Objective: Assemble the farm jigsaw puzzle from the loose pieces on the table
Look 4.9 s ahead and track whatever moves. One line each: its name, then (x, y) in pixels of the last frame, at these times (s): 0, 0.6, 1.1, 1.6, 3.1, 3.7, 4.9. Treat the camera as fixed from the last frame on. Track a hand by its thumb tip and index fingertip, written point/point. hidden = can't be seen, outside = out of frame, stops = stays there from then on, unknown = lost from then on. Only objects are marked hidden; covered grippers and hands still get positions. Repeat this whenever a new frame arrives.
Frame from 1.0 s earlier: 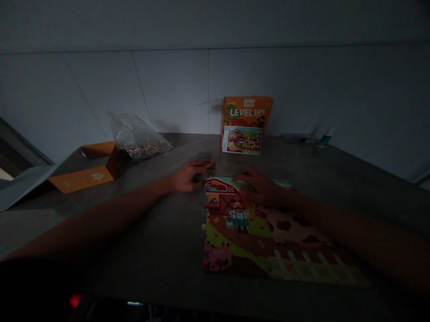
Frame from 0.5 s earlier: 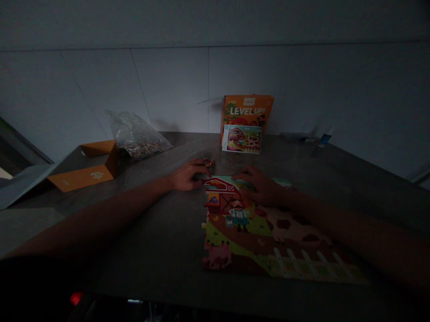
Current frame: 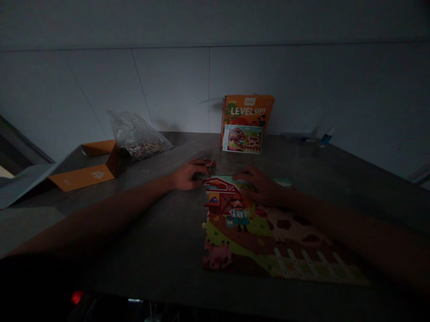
yellow-green puzzle piece: hidden hidden (197, 165) (197, 165) (191, 152) (185, 161) hidden
left hand: (202, 182)/(209, 179) (202, 182)/(209, 181) (196, 164)/(195, 158) (205, 169)/(196, 163) (191, 158)/(187, 148) (194, 163)/(191, 163) (194, 173)/(191, 173)

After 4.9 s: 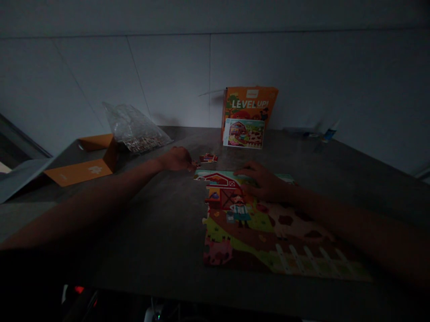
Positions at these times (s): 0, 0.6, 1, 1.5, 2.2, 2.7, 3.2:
red puzzle piece with blue hen: (205, 158) (205, 158) (205, 158) (204, 158) (210, 163) (228, 161) (227, 162)
left hand: (194, 168)/(191, 168) (188, 157)/(194, 151) (191, 163)/(199, 164) (208, 155)/(203, 151) (215, 171)/(217, 154) (202, 165)/(205, 148) (191, 156)/(194, 154)
right hand: (241, 187)/(233, 176) (240, 187)/(233, 176) (240, 187)/(233, 176) (240, 187)/(233, 176) (237, 182)/(234, 173) (230, 169)/(230, 175) (231, 170)/(231, 175)

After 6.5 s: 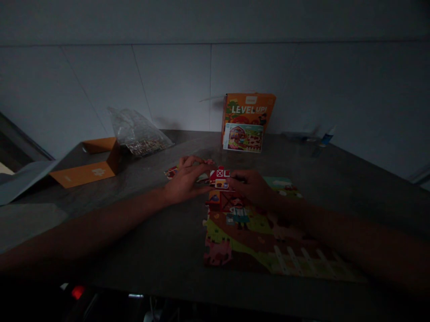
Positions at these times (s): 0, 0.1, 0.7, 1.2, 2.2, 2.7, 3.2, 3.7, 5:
red barn-window puzzle piece: (220, 178) (220, 179) (201, 192) (204, 189) (203, 191) (204, 190) (203, 189) (203, 190) (199, 189)
red puzzle piece with blue hen: (171, 173) (171, 173) hidden hidden hidden hidden hidden hidden (202, 161)
left hand: (213, 189)/(215, 170) (213, 189)/(215, 170) (193, 203)/(196, 188) (195, 199)/(200, 183) (196, 194)/(210, 190) (198, 194)/(211, 192) (197, 193)/(208, 193) (200, 196)/(204, 199) (196, 166)/(193, 166)
right hand: (228, 180)/(232, 189) (228, 180)/(231, 189) (226, 180)/(228, 189) (226, 181)/(227, 189) (225, 182)/(225, 190) (224, 183)/(226, 191) (224, 183)/(225, 191) (224, 184)/(226, 191) (223, 185)/(222, 191)

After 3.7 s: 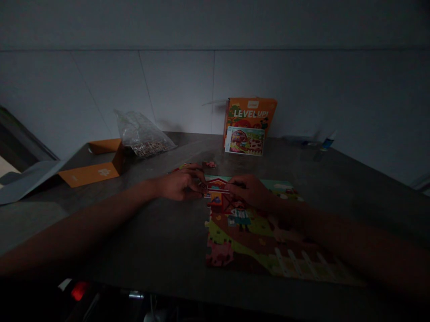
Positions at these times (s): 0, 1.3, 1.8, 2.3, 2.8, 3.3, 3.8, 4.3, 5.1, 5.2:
red puzzle piece with blue hen: hidden (204, 164) (213, 182) (213, 184) (216, 184) (214, 184) (201, 200) (207, 198) stops
left hand: (201, 198)/(206, 201) (199, 168)/(195, 168) (207, 184)/(205, 179) (206, 184)/(208, 186) (203, 186)/(212, 177) (203, 186)/(216, 175) (193, 193)/(200, 194) (203, 206)/(206, 200) (201, 208)/(207, 203) (201, 207)/(209, 204)
right hand: (226, 186)/(227, 194) (224, 187)/(223, 193) (224, 198)/(215, 180) (228, 196)/(213, 178) (228, 195)/(215, 178) (227, 196)/(215, 178) (213, 270)/(212, 246) (218, 261)/(210, 254) stops

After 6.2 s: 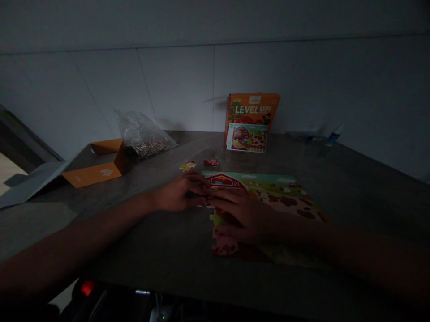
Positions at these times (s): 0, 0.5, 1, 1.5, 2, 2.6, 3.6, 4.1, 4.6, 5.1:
yellow-green puzzle piece: (188, 166) (191, 165) (191, 166) (197, 167) (212, 181) (218, 198) (217, 194) (209, 208) (203, 217) (204, 216)
left hand: (208, 204)/(214, 203) (193, 174)/(194, 168) (193, 171)/(190, 167) (195, 170)/(194, 165) (206, 180)/(208, 180) (215, 206)/(227, 184) (215, 206)/(214, 189) (204, 217)/(207, 203) (194, 228)/(199, 211) (195, 231)/(198, 212)
right hand: (218, 234)/(206, 203) (222, 207)/(218, 189) (222, 207)/(217, 188) (222, 206)/(218, 188) (223, 210)/(217, 174) (225, 210)/(215, 201) (227, 202)/(220, 185) (224, 209)/(216, 201) (225, 225)/(212, 223) (226, 225)/(214, 226)

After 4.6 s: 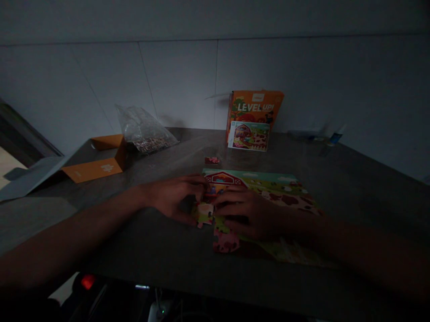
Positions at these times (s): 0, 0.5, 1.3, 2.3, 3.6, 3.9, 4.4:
yellow-green puzzle piece: (204, 214) (206, 213) (205, 213) (206, 213) (211, 202) (217, 197) hidden
pink pig puzzle piece: (212, 160) (212, 160) (212, 160) (212, 160) (214, 150) (230, 180) (222, 202)
partly assembled farm puzzle: (266, 210) (266, 210) (266, 210) (266, 210) (272, 207) (270, 189) (260, 188)
left hand: (195, 225)/(200, 208) (196, 228)/(199, 209) (196, 229)/(199, 209) (197, 231)/(200, 208) (212, 150)/(208, 150) (222, 174)/(216, 176) (216, 221)/(216, 210)
right hand: (226, 222)/(214, 221) (227, 223)/(215, 223) (227, 220)/(217, 221) (226, 220)/(215, 219) (237, 242)/(219, 215) (240, 224)/(225, 197) (236, 221)/(224, 212)

